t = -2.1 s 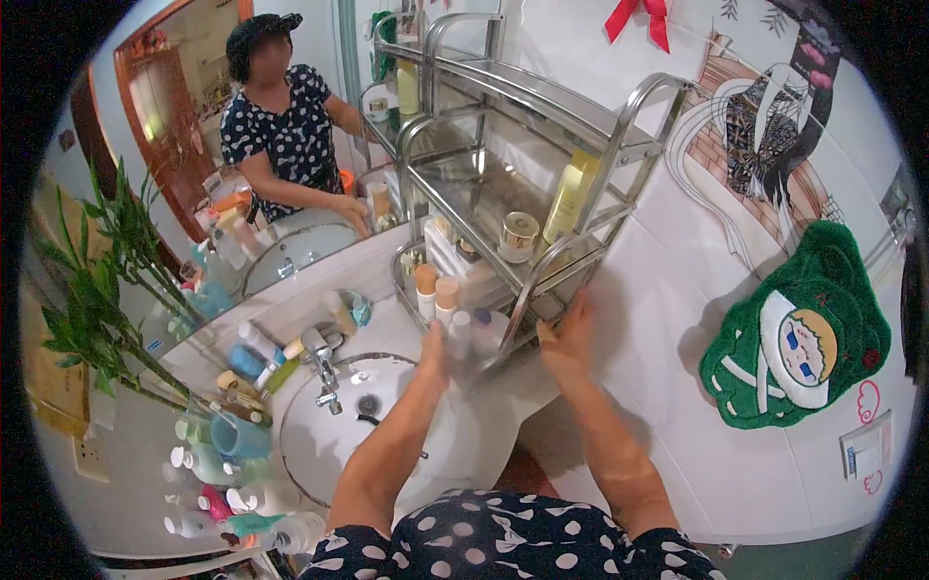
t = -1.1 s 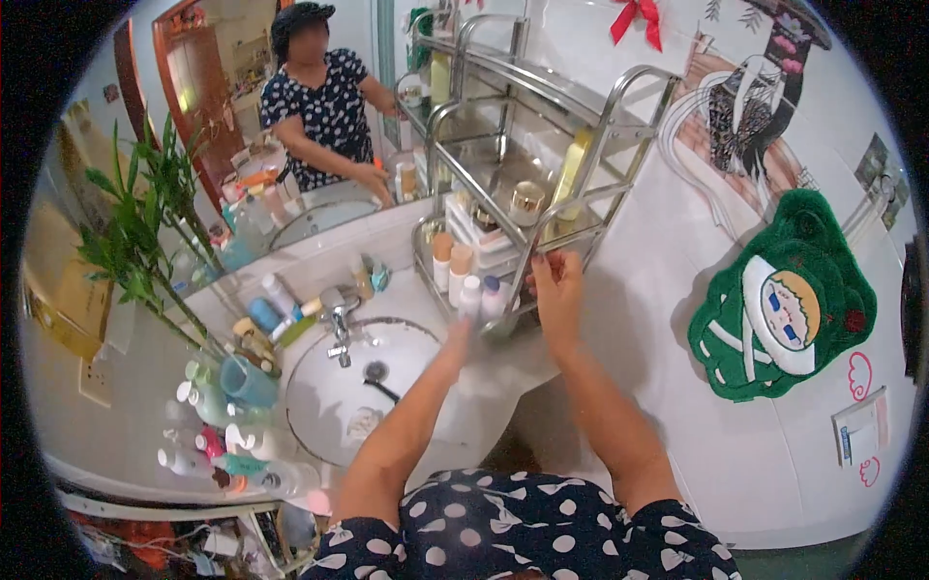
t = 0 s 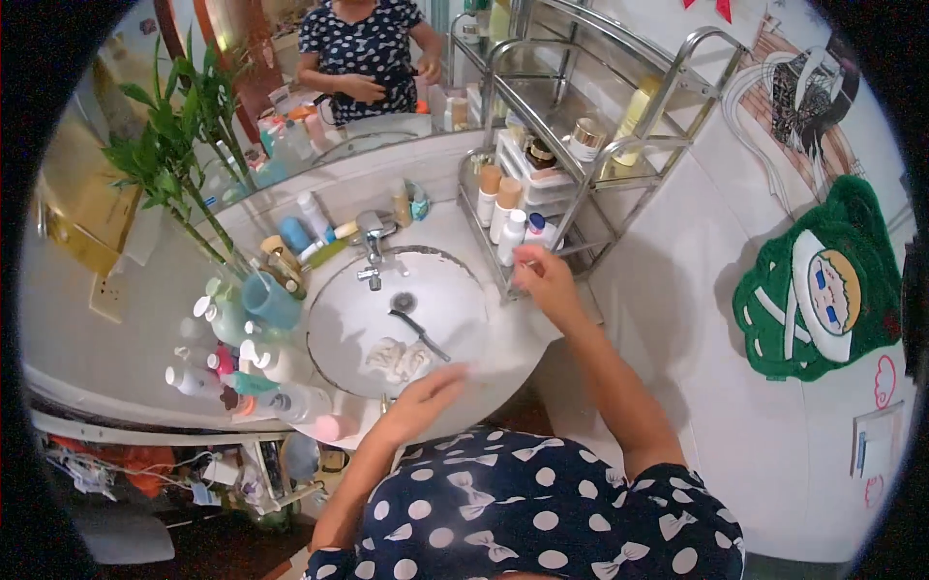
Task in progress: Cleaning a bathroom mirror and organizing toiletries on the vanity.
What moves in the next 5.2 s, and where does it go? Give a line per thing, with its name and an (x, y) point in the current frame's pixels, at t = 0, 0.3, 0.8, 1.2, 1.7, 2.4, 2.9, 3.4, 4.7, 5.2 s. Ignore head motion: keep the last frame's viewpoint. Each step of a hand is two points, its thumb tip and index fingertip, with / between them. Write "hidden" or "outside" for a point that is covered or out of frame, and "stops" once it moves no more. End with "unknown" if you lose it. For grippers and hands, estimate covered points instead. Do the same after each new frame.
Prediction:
pale green jar with white lid: hidden hidden (542, 258) (534, 250) (537, 242) (544, 249) (548, 257) (562, 273) (592, 303) (455, 380)
small bottle with blue cap: (536, 231) (536, 231) (536, 231) (536, 231) (536, 231) hidden hidden hidden (511, 361) (413, 437)
left hand: (457, 391)/(463, 367) (423, 411)/(440, 384) (420, 385)/(429, 362) (448, 383)/(450, 365) (436, 394)/(438, 377) (491, 313)/(493, 298) (541, 232)/(555, 218) (538, 228)/(541, 219) (516, 369)/(512, 356) (422, 438)/(416, 426)
right hand: (519, 272)/(519, 256) (524, 239)/(530, 222) (542, 321)/(552, 308) (539, 279)/(571, 255) (524, 262)/(566, 231) (530, 268)/(567, 238) (533, 275)/(566, 240) (545, 291)/(581, 260) (573, 317)/(608, 302) (465, 405)/(463, 347)

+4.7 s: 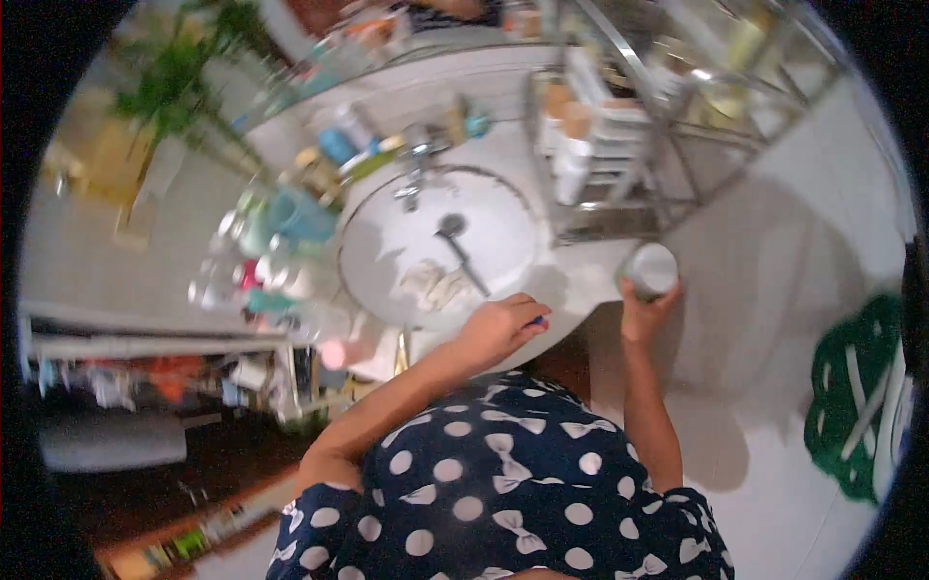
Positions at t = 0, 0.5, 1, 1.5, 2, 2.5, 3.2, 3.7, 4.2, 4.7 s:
pale green jar with white lid: (650, 270) (479, 328) (433, 359) (419, 363) stops
small bottle with blue cap: (539, 320) (417, 385) (353, 419) (368, 405) (360, 407) (362, 409) (359, 419) (380, 377) (378, 367) (378, 367)
white cleaning cloth: (433, 286) (433, 286) (433, 286) (433, 286) (433, 286) (433, 286) (433, 286) (433, 295) (440, 294) (423, 260)
chrome faucet lever: (420, 141) (420, 141) (420, 141) (420, 141) (438, 128) (411, 147) stops
left hand: (542, 331)/(542, 314) (423, 388)/(421, 374) (362, 418)/(359, 407) (377, 407)/(372, 392) (368, 415)/(360, 403) (372, 411)/(366, 400) (371, 416)/(363, 406) (390, 378)/(377, 367) (380, 394)/(362, 379) (367, 247)/(380, 248)
right hand: (626, 280)/(669, 270) (482, 357)/(492, 292) (448, 381)/(443, 325) (462, 341)/(453, 297) (436, 150)/(438, 146) (441, 157)/(442, 145) (418, 265)/(423, 267) (443, 288)/(441, 285) (448, 284)/(445, 278) (415, 244)/(413, 240)

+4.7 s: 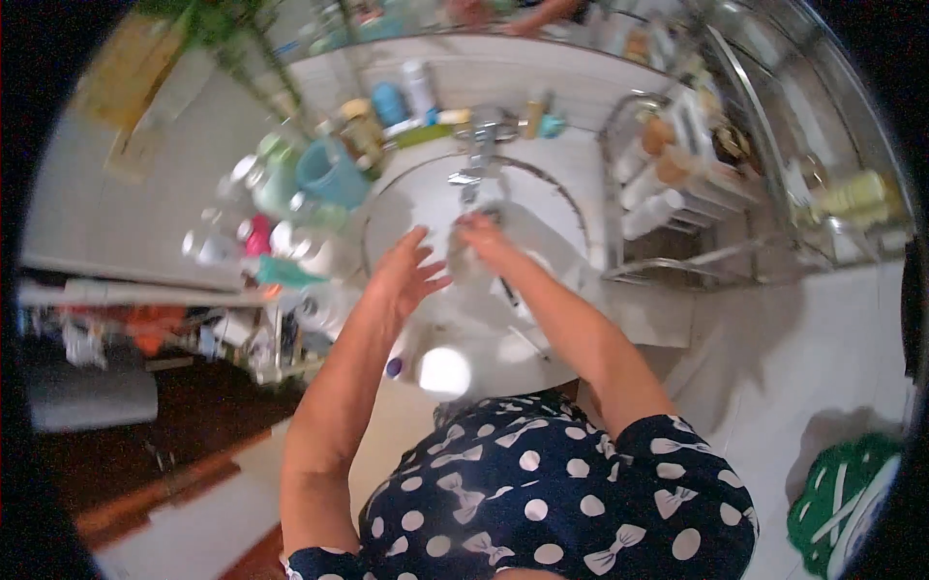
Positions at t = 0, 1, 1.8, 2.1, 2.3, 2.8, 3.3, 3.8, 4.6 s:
white cleaning cloth: (464, 254) hidden (457, 240) (462, 233) (466, 228) (451, 235) (465, 234) (464, 238) hidden
left hand: (414, 230)/(424, 232) (463, 217)/(483, 228) (435, 218)/(447, 229) (420, 212)/(446, 222) (456, 215)/(468, 220) (443, 207)/(447, 217) (451, 206)/(454, 210) (461, 216)/(458, 224) (471, 207)/(471, 227)
right hand: (458, 233)/(455, 227) (468, 210)/(469, 219) (458, 216)/(460, 224) (434, 236)/(437, 220) (463, 221)/(469, 210) (487, 261)/(488, 246) (523, 242)/(525, 231) (488, 164)/(482, 122) (479, 264)/(487, 238)

